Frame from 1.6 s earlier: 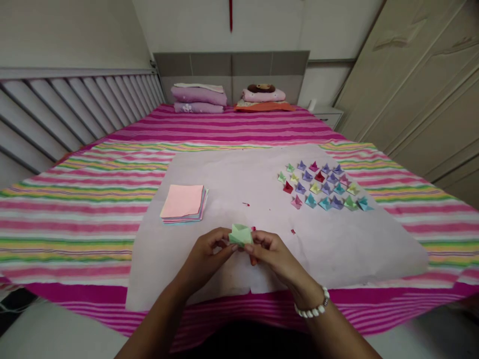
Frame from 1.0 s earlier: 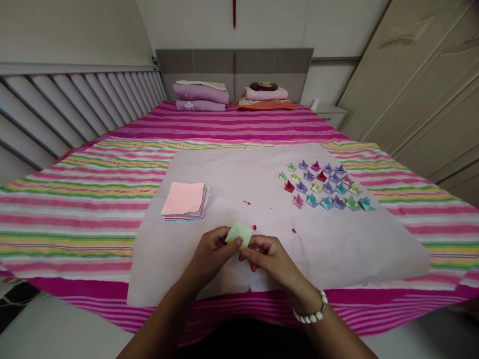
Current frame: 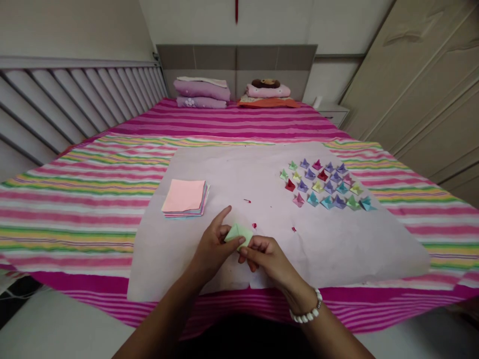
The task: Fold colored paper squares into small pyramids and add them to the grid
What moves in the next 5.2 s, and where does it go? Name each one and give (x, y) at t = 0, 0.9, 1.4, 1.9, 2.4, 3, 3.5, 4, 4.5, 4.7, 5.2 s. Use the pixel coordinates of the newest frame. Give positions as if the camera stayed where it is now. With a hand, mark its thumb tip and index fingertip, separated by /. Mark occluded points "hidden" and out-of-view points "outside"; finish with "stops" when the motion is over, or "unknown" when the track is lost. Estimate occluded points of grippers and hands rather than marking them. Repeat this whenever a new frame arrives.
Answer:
light green folded paper: (239, 235) (244, 234) (244, 234) (244, 233) (243, 239) (246, 240) (244, 232) (244, 236) (239, 221) (244, 222) (250, 228)
left hand: (246, 237)/(233, 208) (239, 237)/(233, 228) (239, 237)/(236, 226) (242, 239)/(244, 237) (242, 244)/(246, 240) (242, 244)/(246, 243) (246, 241)/(233, 236) (245, 238)/(237, 248) (236, 234)/(238, 233) (241, 237)/(245, 232) (229, 223)/(229, 219)
right hand: (240, 248)/(243, 256) (242, 246)/(248, 255) (241, 246)/(248, 255) (245, 245)/(246, 245) (249, 244)/(249, 233) (254, 244)/(252, 243) (249, 241)/(251, 225) (247, 237)/(253, 243) (247, 235)/(247, 228) (243, 237)/(240, 228) (250, 231)/(248, 235)

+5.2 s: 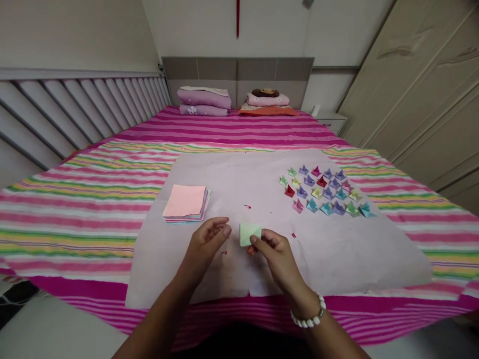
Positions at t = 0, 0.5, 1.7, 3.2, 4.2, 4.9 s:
light green folded paper: (250, 234) (243, 243) (244, 244) (248, 250) (243, 242) (246, 244)
left hand: (229, 229)/(229, 225) (242, 242)/(240, 240) (245, 245)/(242, 246) (241, 246)/(243, 242) (242, 247)/(249, 241) (246, 251)/(247, 237)
right hand: (250, 237)/(247, 241) (247, 245)/(244, 241) (245, 245)/(250, 250) (251, 240)/(251, 251) (246, 244)/(238, 240) (250, 240)/(247, 236)

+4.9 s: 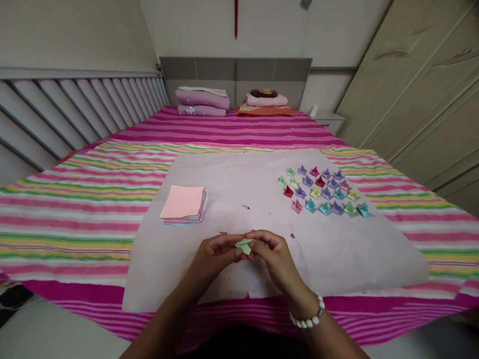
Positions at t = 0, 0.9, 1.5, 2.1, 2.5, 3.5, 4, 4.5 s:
light green folded paper: (245, 245) (249, 247) (243, 252) (251, 251) (259, 253) (257, 264) (256, 261) (254, 262)
left hand: (245, 252)/(246, 238) (250, 239)/(248, 245) (242, 238)/(240, 249) (255, 242)/(243, 258) (256, 258)/(253, 242) (260, 266)/(252, 262) (258, 264)/(257, 259) (249, 260)/(254, 262)
right hand: (248, 241)/(245, 237) (238, 251)/(244, 260) (240, 258)/(238, 262) (244, 263)/(245, 276) (255, 259)/(257, 276) (260, 266)/(263, 256) (259, 262)/(259, 256) (259, 260)/(257, 258)

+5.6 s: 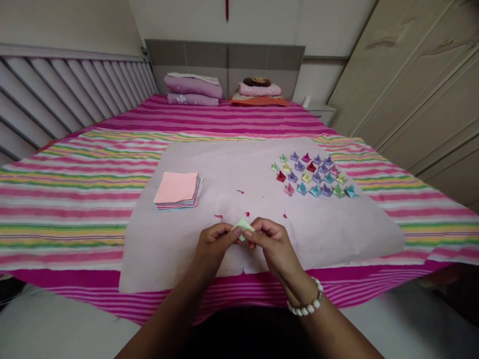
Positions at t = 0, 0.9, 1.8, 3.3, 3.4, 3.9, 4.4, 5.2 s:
light green folded paper: (242, 228) (242, 233) (239, 235) (240, 219) (239, 218) (238, 209) stops
left hand: (241, 227)/(242, 238) (245, 237)/(244, 231) (242, 234)/(241, 236) (236, 220)/(237, 220) (236, 219)/(237, 219) (236, 209)/(237, 209) (231, 208)/(231, 208) (234, 215)/(239, 210)
right hand: (245, 231)/(249, 237) (245, 237)/(250, 236) (244, 234)/(246, 237) (250, 216)/(249, 217) (247, 219)/(245, 212) (240, 209)/(239, 210) (241, 210)/(241, 211) (248, 212)/(243, 211)

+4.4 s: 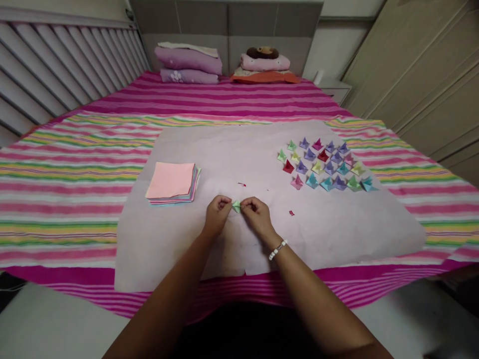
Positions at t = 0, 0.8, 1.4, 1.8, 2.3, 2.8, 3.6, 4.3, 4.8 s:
light green folded paper: (236, 205) (239, 207) (240, 207) (240, 204) (263, 180) (287, 142) (278, 144) stops
left hand: (231, 203)/(231, 202) (234, 210)/(240, 205) (235, 208)/(239, 206) (236, 206)/(241, 206) (232, 192)/(230, 184) (231, 196)/(228, 187) (230, 197)/(228, 187) stops
right hand: (242, 206)/(242, 206) (250, 208)/(244, 207) (247, 208)/(242, 206) (251, 210)/(243, 211) (274, 188)/(268, 188) (293, 147)/(288, 146) (278, 145)/(281, 143) (237, 202)/(236, 193) (238, 204)/(236, 196)

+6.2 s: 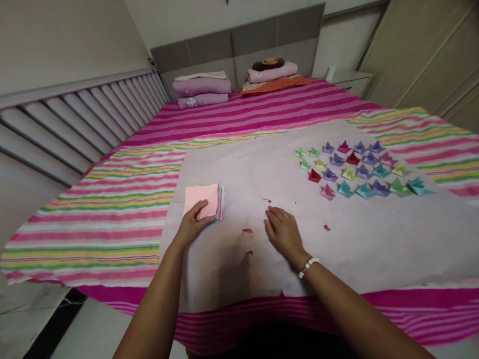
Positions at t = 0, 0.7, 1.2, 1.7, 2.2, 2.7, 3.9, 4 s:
left hand: (214, 215)/(209, 202) (212, 214)/(209, 203) (207, 208)/(208, 202) (207, 208)/(209, 205) (207, 210)/(208, 207) (209, 213)/(209, 209) stops
right hand: (266, 220)/(264, 212) (266, 220)/(264, 213) (267, 220)/(265, 212) (267, 220)/(265, 212) (267, 220)/(265, 212) (267, 220)/(264, 212) (221, 229)/(216, 213) (219, 229)/(215, 212)

